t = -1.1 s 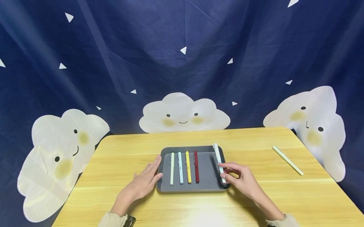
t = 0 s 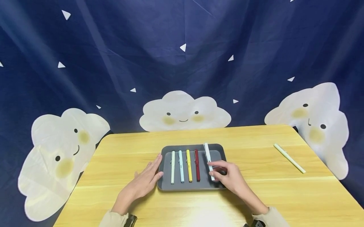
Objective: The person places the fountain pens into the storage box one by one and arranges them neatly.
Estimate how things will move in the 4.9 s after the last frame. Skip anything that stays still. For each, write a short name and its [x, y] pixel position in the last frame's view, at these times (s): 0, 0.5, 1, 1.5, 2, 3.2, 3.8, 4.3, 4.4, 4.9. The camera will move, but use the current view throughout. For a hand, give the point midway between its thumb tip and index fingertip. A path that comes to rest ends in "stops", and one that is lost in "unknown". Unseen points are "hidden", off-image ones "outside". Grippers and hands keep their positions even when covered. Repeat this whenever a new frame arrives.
right hand: [208, 170] [206, 171] [204, 172] [203, 173] [203, 173] [204, 172] [204, 170] [208, 168] [210, 168] [220, 159]

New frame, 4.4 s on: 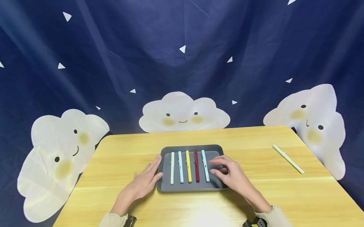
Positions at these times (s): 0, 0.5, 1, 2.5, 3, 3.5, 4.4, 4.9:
right hand: [209, 168] [220, 159] [228, 155] [253, 147] [263, 147] [274, 147] [287, 154] [288, 159]

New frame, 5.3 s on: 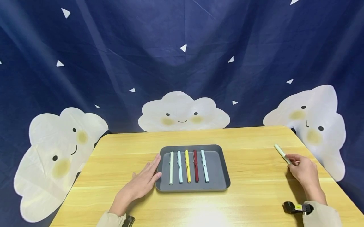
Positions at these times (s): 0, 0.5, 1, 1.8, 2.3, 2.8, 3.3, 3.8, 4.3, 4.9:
pale green fountain pen: [288, 160] [286, 157] [280, 150] [273, 148] [267, 147] [257, 147] [250, 146] [244, 147] [237, 149] [229, 152]
right hand: [289, 161] [288, 158] [282, 154] [271, 149] [263, 151] [256, 150] [249, 150] [242, 153] [235, 155] [227, 159]

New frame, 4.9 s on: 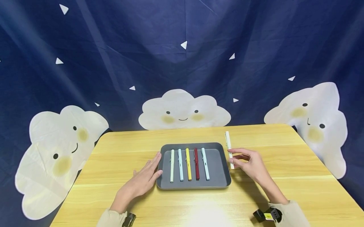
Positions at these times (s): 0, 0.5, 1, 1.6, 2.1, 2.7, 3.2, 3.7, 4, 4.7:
pale green fountain pen: [230, 150] [224, 153] [219, 157] [216, 159] [213, 162] stops
right hand: [228, 157] [223, 159] [217, 163] [213, 166] [210, 167] stops

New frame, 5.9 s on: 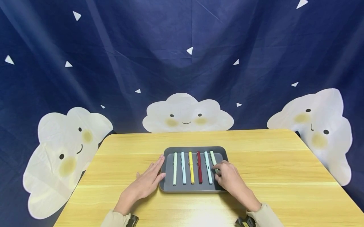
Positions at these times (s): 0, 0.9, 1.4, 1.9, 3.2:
right hand: [214, 173] [215, 171] [218, 173] [215, 171] [216, 164]

